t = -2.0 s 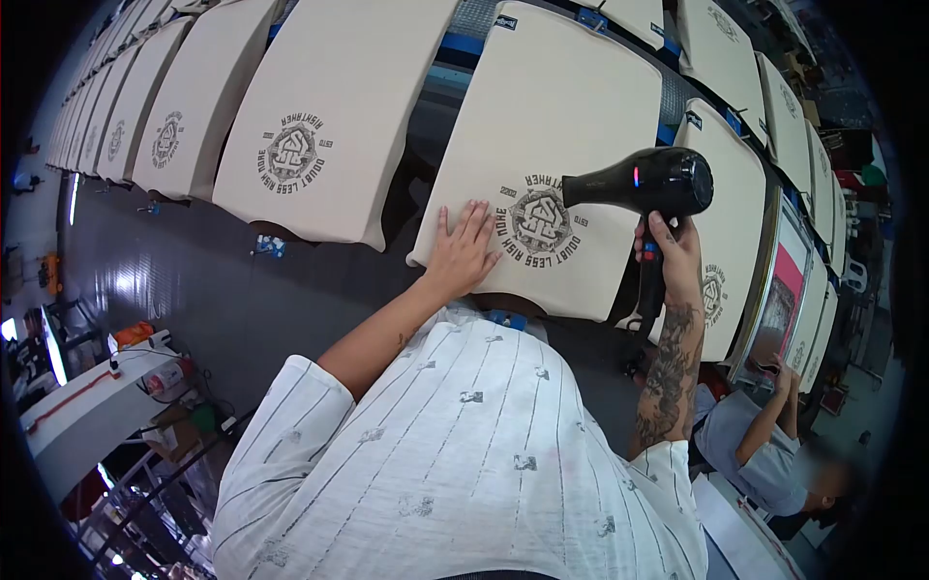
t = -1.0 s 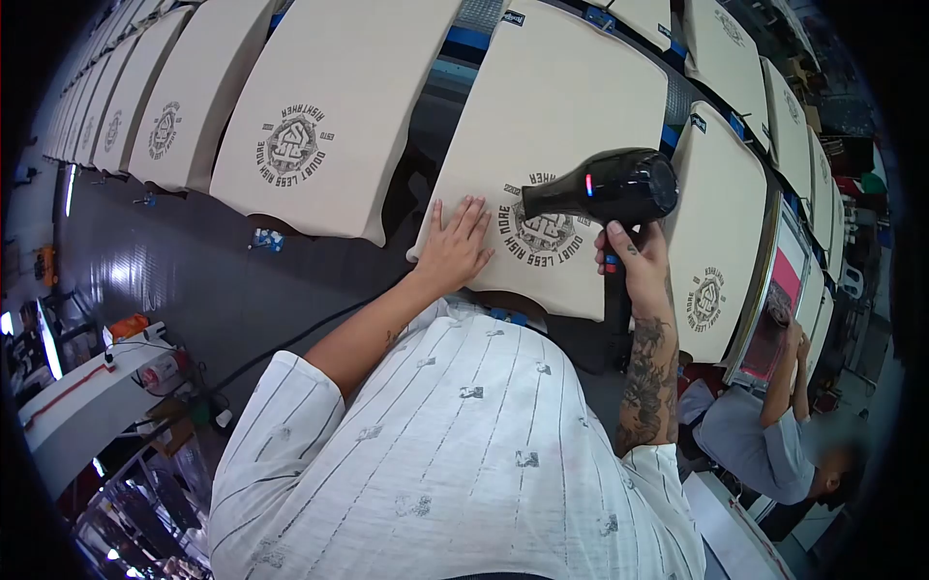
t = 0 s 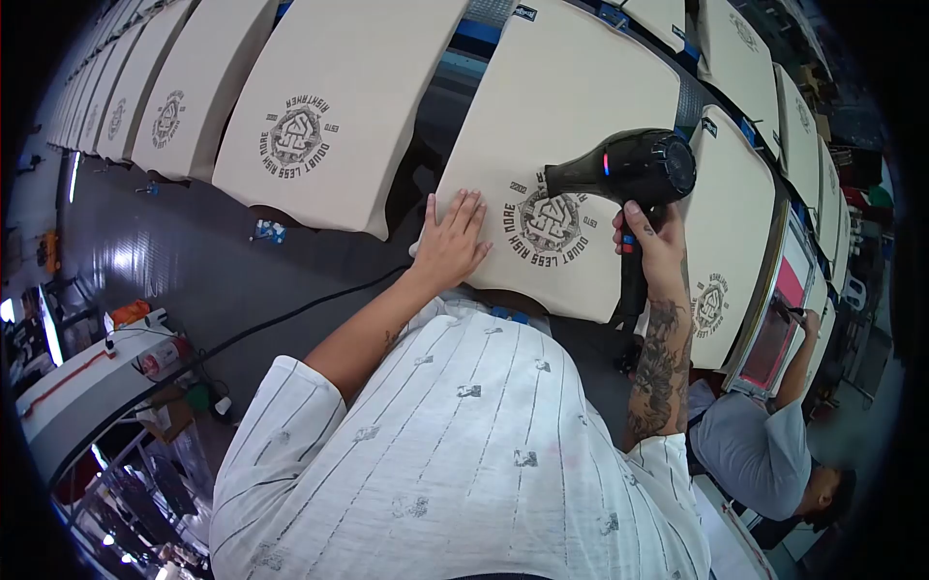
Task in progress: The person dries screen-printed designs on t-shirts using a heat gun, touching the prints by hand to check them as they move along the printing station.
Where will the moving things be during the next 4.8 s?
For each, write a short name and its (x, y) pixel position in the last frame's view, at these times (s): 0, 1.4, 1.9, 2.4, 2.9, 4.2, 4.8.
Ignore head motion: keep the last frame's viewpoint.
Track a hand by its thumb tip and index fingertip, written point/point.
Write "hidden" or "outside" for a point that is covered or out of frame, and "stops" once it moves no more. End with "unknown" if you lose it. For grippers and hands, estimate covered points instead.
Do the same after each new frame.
black corded heat gun (hair dryer): (634, 171) (743, 386) (787, 352) (783, 318) (770, 336) (778, 323) (771, 338)
left hand: (487, 244)/(481, 205) (597, 235)/(588, 196) (588, 203)/(569, 164) (591, 200)/(571, 162) (591, 247)/(573, 219) (675, 323)/(680, 296) (678, 334)/(683, 308)
right hand: (627, 203)/(631, 197) (735, 402)/(731, 394) (780, 361)/(778, 356) (779, 335)/(777, 327) (766, 358)/(763, 348) (774, 342)/(772, 331) (781, 353)/(763, 347)

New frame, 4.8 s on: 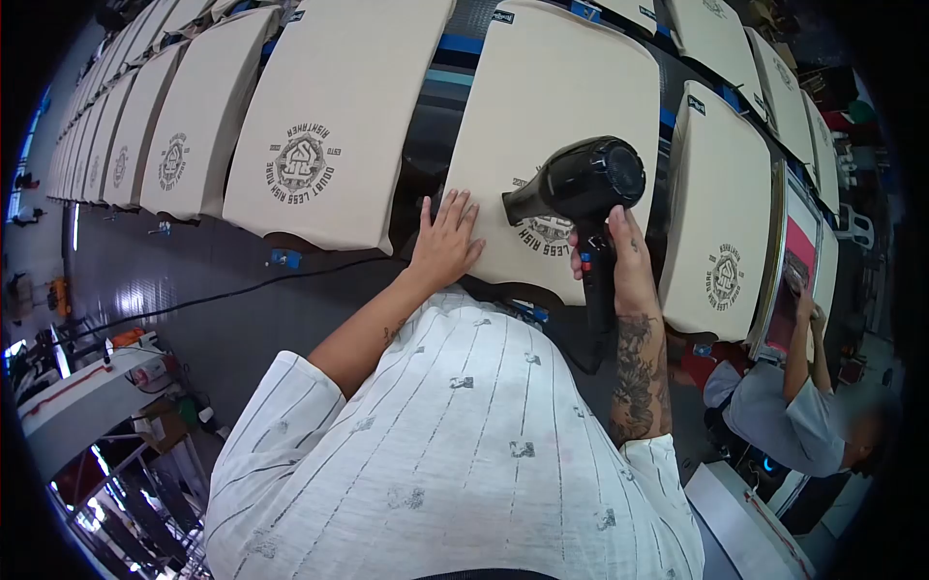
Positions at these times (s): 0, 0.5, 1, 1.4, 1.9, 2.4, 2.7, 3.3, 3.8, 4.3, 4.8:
black corded heat gun (hair dryer): (585, 184) (666, 253) (666, 174) (581, 177) (661, 230) (606, 143) (667, 201) (746, 332) (795, 312) (784, 279) (778, 292)
left hand: (480, 243)/(474, 207) (490, 262)/(477, 229) (500, 240)/(492, 206) (493, 231)/(486, 196) (497, 240)/(494, 204) (484, 211)/(476, 177) (516, 202)/(509, 165) (587, 210)/(579, 169) (429, 301)/(390, 283) (404, 364)/(394, 368) (548, 349)/(538, 344)
right hand: (619, 203)/(588, 210) (697, 274)/(653, 275) (702, 191)/(655, 201) (631, 192)/(581, 208) (692, 258)/(646, 255) (647, 164)/(597, 187) (703, 226)/(656, 223) (762, 358)/(735, 345) (806, 326)/(783, 323) (803, 296)/(776, 295) (796, 307)/(770, 307)

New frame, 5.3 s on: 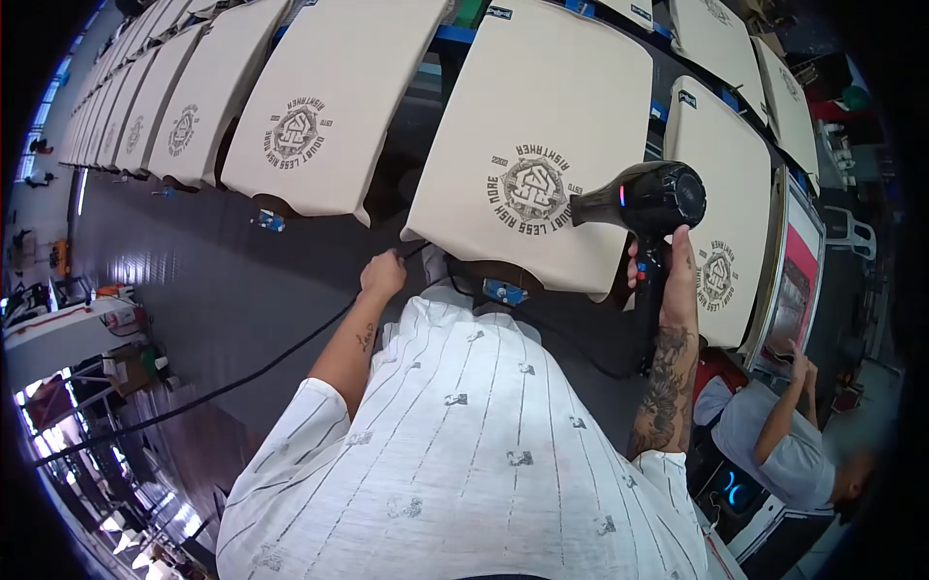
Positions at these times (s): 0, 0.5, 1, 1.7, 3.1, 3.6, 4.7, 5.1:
black corded heat gun (hair dryer): (649, 202) (582, 108) (636, 157) (579, 189) (633, 153) (580, 192) (780, 304) (806, 295)
left hand: (400, 258)/(396, 257) (429, 210)/(424, 182) (447, 198)/(445, 167) (468, 233)/(457, 201) (472, 196)/(467, 165) (499, 201)/(492, 168) (661, 299)/(672, 267) (700, 246)/(713, 208)
right hand: (687, 221)/(641, 227) (624, 120)/(580, 144) (672, 170)/(625, 187) (626, 200)/(582, 223) (669, 164)/(623, 184) (623, 208)/(581, 218) (766, 329)/(775, 311) (790, 309)/(800, 299)

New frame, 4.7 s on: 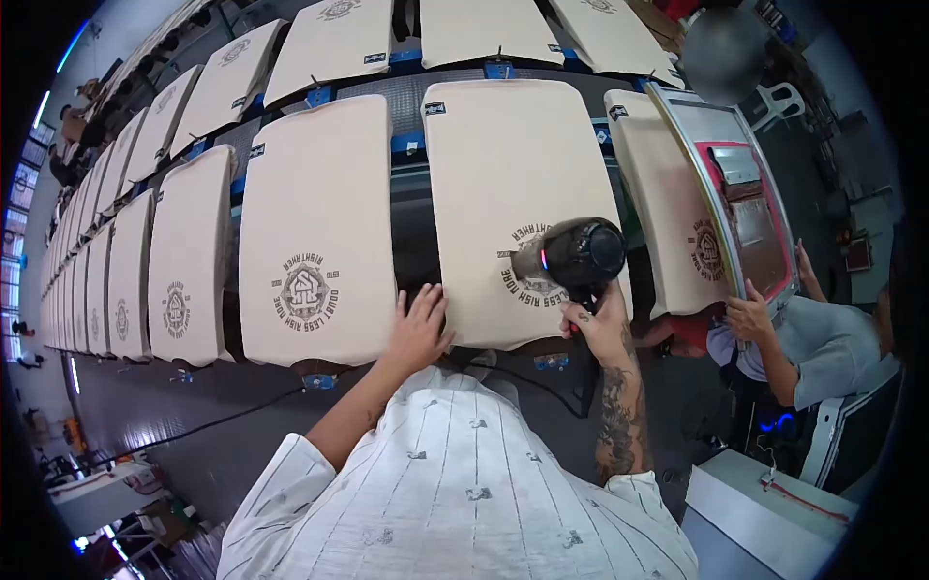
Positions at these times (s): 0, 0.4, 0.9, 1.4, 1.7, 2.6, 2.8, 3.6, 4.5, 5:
black corded heat gun (hair dryer): (578, 258) (636, 215) (582, 266) (656, 212) (583, 240) (561, 251) (612, 284) (660, 318) (627, 245) (644, 226)
left hand: (450, 330)/(442, 295) (452, 258)/(441, 213) (477, 248)/(474, 214) (521, 360)/(509, 334) (506, 356)/(502, 335) (489, 344)/(482, 322) (476, 351)/(473, 329) (509, 351)/(489, 333) (488, 336)/(498, 300) (463, 229)/(461, 193)
right hand: (566, 303)/(581, 270) (613, 250)/(632, 226) (584, 301)/(594, 279) (659, 240)/(657, 226) (598, 268)/(594, 245) (577, 278)/(577, 263) (624, 308)/(625, 291) (669, 347)/(668, 323) (634, 280)/(639, 256) (644, 260)/(650, 241)

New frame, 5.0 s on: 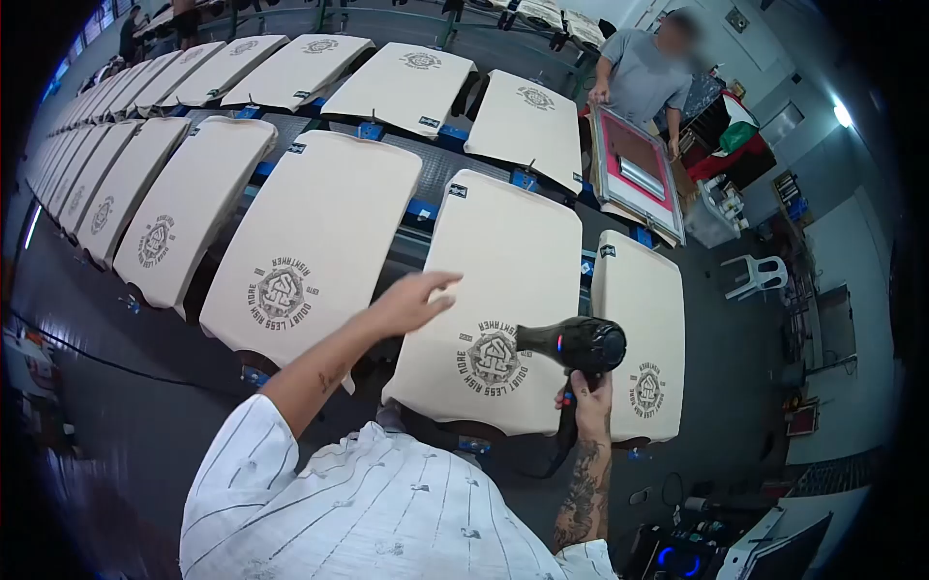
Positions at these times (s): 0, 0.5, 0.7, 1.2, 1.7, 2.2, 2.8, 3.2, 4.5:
black corded heat gun (hair dryer): (582, 347) (608, 412) (620, 405) (531, 341) (570, 324) (597, 379) (713, 416) (714, 367) (730, 373)
left hand: (447, 303)/(456, 276) (453, 413)/(440, 381) unknown
right hand: (574, 372)/(584, 359) (603, 435)/(607, 419) (617, 428)/(619, 414) (533, 365)/(536, 348) (567, 344)/(572, 336) (597, 399)/(597, 387) (709, 427)/(710, 419) (714, 381)/(713, 375) (730, 386)/(726, 379)

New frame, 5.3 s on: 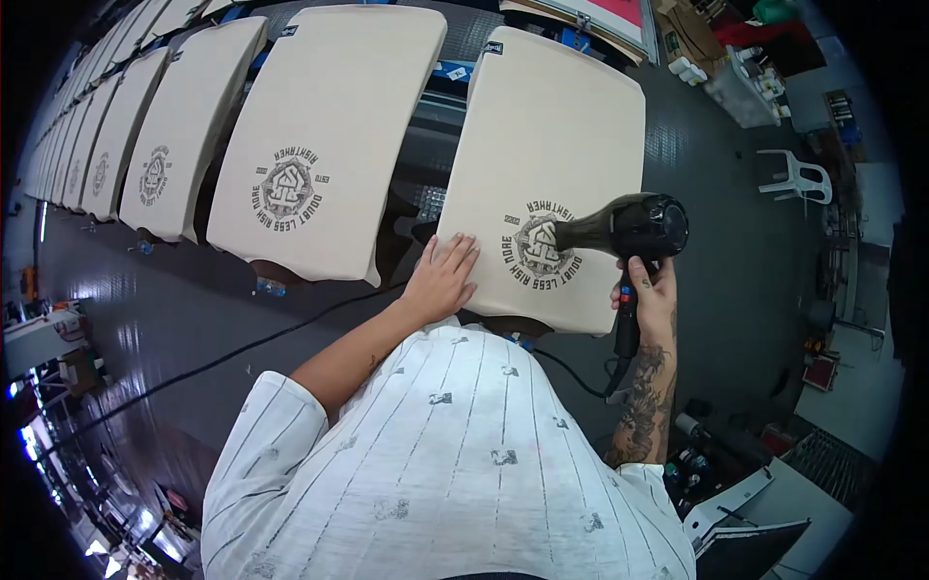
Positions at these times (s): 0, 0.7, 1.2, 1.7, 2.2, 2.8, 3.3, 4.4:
black corded heat gun (hair dryer): (634, 231) (665, 282) (593, 230) (655, 247) (581, 247) (657, 223) (574, 239) (733, 371)
left hand: (473, 286)/(474, 248) (503, 311)/(488, 279) (489, 277)/(476, 241) (476, 259)/(465, 225) (480, 270)/(473, 235) unknown
right hand: (631, 255)/(637, 245) (662, 309)/(662, 292) (598, 262)/(598, 242) (652, 270)/(655, 259) (583, 278)/(586, 263) (655, 244)/(657, 237) (582, 271)/(582, 256) (724, 407)/(743, 373)

